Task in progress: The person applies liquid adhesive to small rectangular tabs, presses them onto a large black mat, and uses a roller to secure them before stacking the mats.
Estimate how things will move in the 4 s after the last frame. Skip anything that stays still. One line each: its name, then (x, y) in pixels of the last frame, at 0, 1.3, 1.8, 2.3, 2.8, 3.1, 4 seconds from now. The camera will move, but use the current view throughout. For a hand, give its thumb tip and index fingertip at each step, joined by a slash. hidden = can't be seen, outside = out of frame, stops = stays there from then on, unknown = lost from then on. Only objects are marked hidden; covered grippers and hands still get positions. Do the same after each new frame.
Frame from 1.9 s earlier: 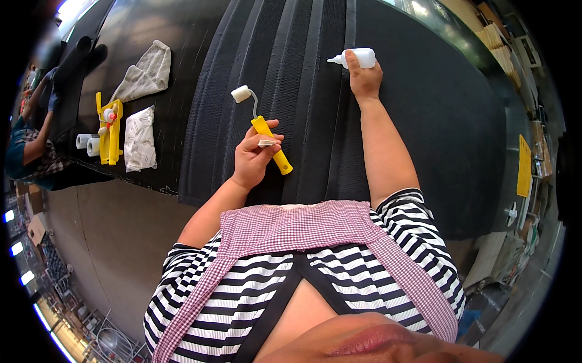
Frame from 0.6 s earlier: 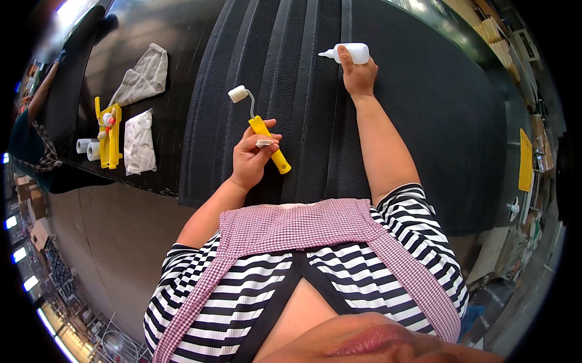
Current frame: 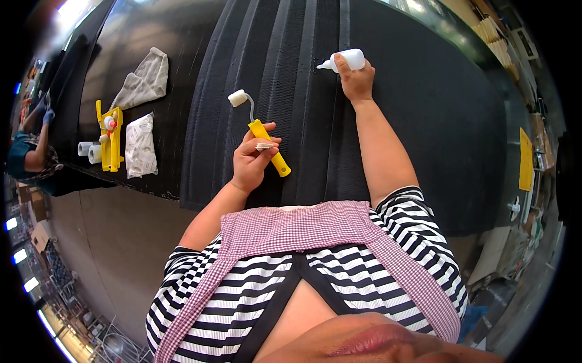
white plastic glue bottle: (346, 61) (403, 86) (403, 91) stops
small yellow-handled roller: (260, 132) (261, 124) (282, 118) (281, 119) (273, 112) (265, 116) (261, 119)
small stack of white labels: (265, 146) (263, 127) (288, 119) (288, 123) (278, 117) (271, 126) (268, 131)
white rectangular label: hidden hidden hidden hidden (326, 99) (323, 90) (319, 68)
left hand: (278, 151)/(278, 146) (274, 132)/(276, 126) (298, 125)/(296, 122) (290, 121)/(295, 122) (281, 116)/(288, 114) (275, 128)/(281, 125) (273, 133)/(280, 131)
right hand: (336, 56)/(340, 59) (406, 92)/(395, 77) (296, 126)/(301, 122) (296, 117)/(294, 116) (330, 93)/(326, 89) (331, 85)/(331, 79) (321, 58)/(316, 49)

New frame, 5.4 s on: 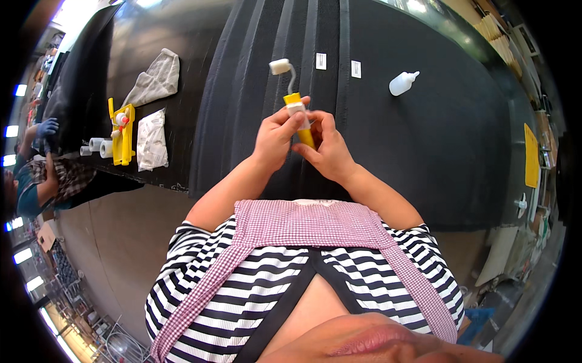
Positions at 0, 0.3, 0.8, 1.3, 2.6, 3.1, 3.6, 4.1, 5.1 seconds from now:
white plastic glue bottle: (402, 83) (402, 83) (402, 83) (402, 83) (402, 83) (402, 83) (402, 83) (335, 66) (311, 56)
small yellow-handled roller: (295, 105) (330, 99) (330, 85) (331, 74) (328, 97) (327, 120) (237, 116) (235, 125) (236, 126)
small stack of white labels: (296, 110) (307, 126) (312, 142) (313, 146) (311, 147) (306, 142) (246, 125) (246, 137) (247, 140)
left hand: (299, 113)/(310, 113) (309, 129)/(316, 125) (312, 150)/(317, 147) (312, 152)/(319, 149) (309, 154)/(315, 151) (307, 148)/(313, 147) (248, 129)/(255, 131) (250, 141)/(254, 140) (252, 144)/(255, 142)
right hand: (300, 139)/(308, 114) (324, 125)/(331, 103) (327, 101)/(332, 85) (329, 83)/(335, 68) (327, 115)/(332, 99) (320, 146)/(333, 129) (392, 91)/(418, 98) (345, 65)/(345, 66) (302, 54)/(312, 58)

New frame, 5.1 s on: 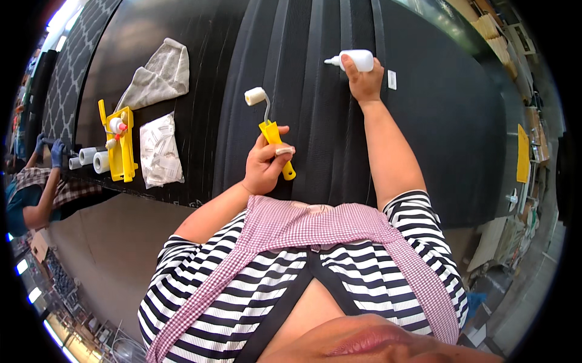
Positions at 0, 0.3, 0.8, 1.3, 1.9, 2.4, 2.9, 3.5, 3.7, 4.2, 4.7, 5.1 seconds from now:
white plastic glue bottle: (354, 61) (354, 63) (354, 70) (358, 66) (360, 67) (362, 66) (362, 70) (354, 72) (358, 72) (358, 64) (360, 65) (360, 68)

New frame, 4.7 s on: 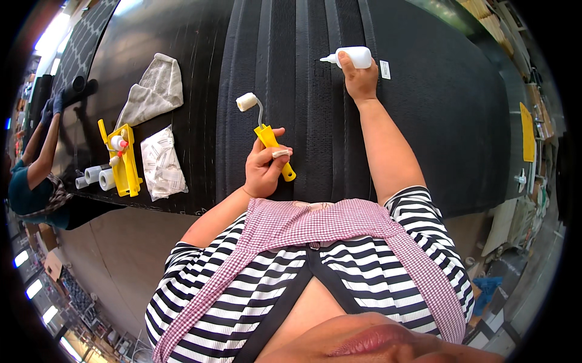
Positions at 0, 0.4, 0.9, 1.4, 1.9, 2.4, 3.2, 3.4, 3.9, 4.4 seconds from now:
white plastic glue bottle: (351, 58) (352, 61) (370, 59) (421, 94) (422, 99) stops
small yellow-handled roller: (266, 137) (267, 138) (268, 137) (264, 135) (283, 115) (291, 123) (275, 125) (269, 121) (272, 122) (276, 115)
small stack of white labels: (282, 152) (282, 153) (282, 153) (275, 149) (294, 121) (302, 129) (285, 130) (278, 126) (281, 132) (288, 126)
white rectangular label: hidden hidden hidden hidden hidden hidden (332, 115) (334, 120) (317, 117) (303, 121)
left hand: (290, 158)/(291, 155) (290, 157)/(291, 155) (290, 157)/(291, 155) (284, 152)/(287, 150) (300, 125)/(304, 117) (310, 131)/(311, 129) (281, 124)/(294, 127) (276, 124)/(287, 124) (285, 133)/(293, 133) (295, 127)/(300, 125)
right hand: (340, 55)/(343, 57) (341, 57)/(341, 60) (370, 52)/(364, 53) (423, 92)/(418, 94) (355, 119)/(348, 114) (312, 125)/(312, 127) (338, 110)/(336, 97) (336, 109)/(336, 95) (320, 109)/(324, 92) (305, 121)/(304, 106)

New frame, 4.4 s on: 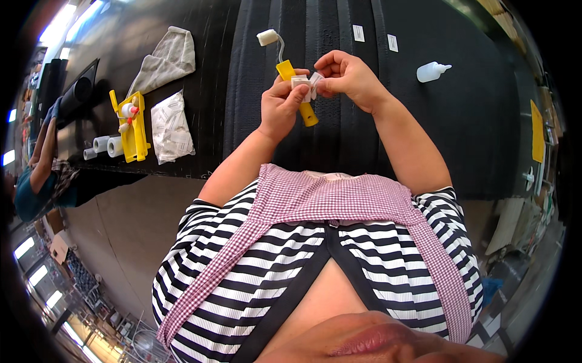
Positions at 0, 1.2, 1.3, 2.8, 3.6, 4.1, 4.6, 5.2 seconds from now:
small yellow-handled roller: (289, 76) (270, 82) (270, 81) (320, 80) (335, 56) (347, 45) (337, 70) (321, 96)
small stack of white labels: (301, 87) (285, 94) (285, 94) (324, 94) (317, 106) (317, 106) (318, 107) (319, 117)
white rectangular label: (316, 81) (329, 40) stops
left hand: (307, 88)/(312, 87) (290, 95)/(294, 95) (290, 95)/(294, 95) (321, 90)/(332, 91) (318, 107)/(323, 109) (320, 107)/(322, 112) (320, 109)/(322, 111) (320, 112)/(330, 115)
right hand: (318, 83)/(317, 70) (333, 34)/(337, 35) (333, 34)/(337, 35) (319, 113)/(334, 78) (331, 78)/(335, 55) (344, 64)/(345, 44) (335, 93)/(338, 68) (327, 127)/(331, 104)

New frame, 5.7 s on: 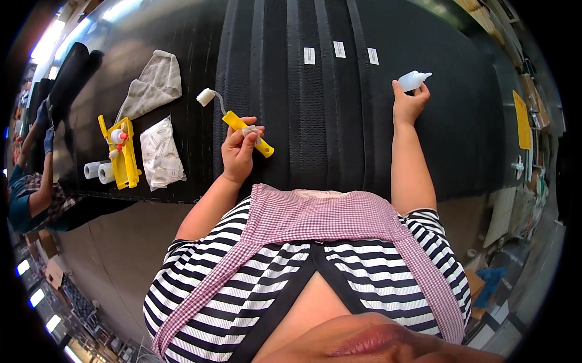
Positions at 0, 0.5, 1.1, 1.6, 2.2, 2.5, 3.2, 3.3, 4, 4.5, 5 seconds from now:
white plastic glue bottle: (413, 81) (320, 50) (289, 41) (292, 40) (292, 49) (297, 45) (301, 43) (302, 45) (292, 51) (299, 50) (294, 43)
small stack of white labels: (252, 133) (258, 132) (263, 135) stops
left hand: (256, 134)/(262, 132) (262, 135)/(266, 133) (268, 139)/(270, 136) stops
right hand: (397, 82)/(419, 83) (322, 52)/(325, 51) (279, 43)/(296, 39) (284, 38)/(291, 41) (284, 48)/(290, 49) (292, 43)/(295, 46) (293, 42)/(300, 44) (293, 43)/(300, 45) (286, 52)/(290, 53) (292, 49)/(296, 51) (285, 44)/(293, 44)

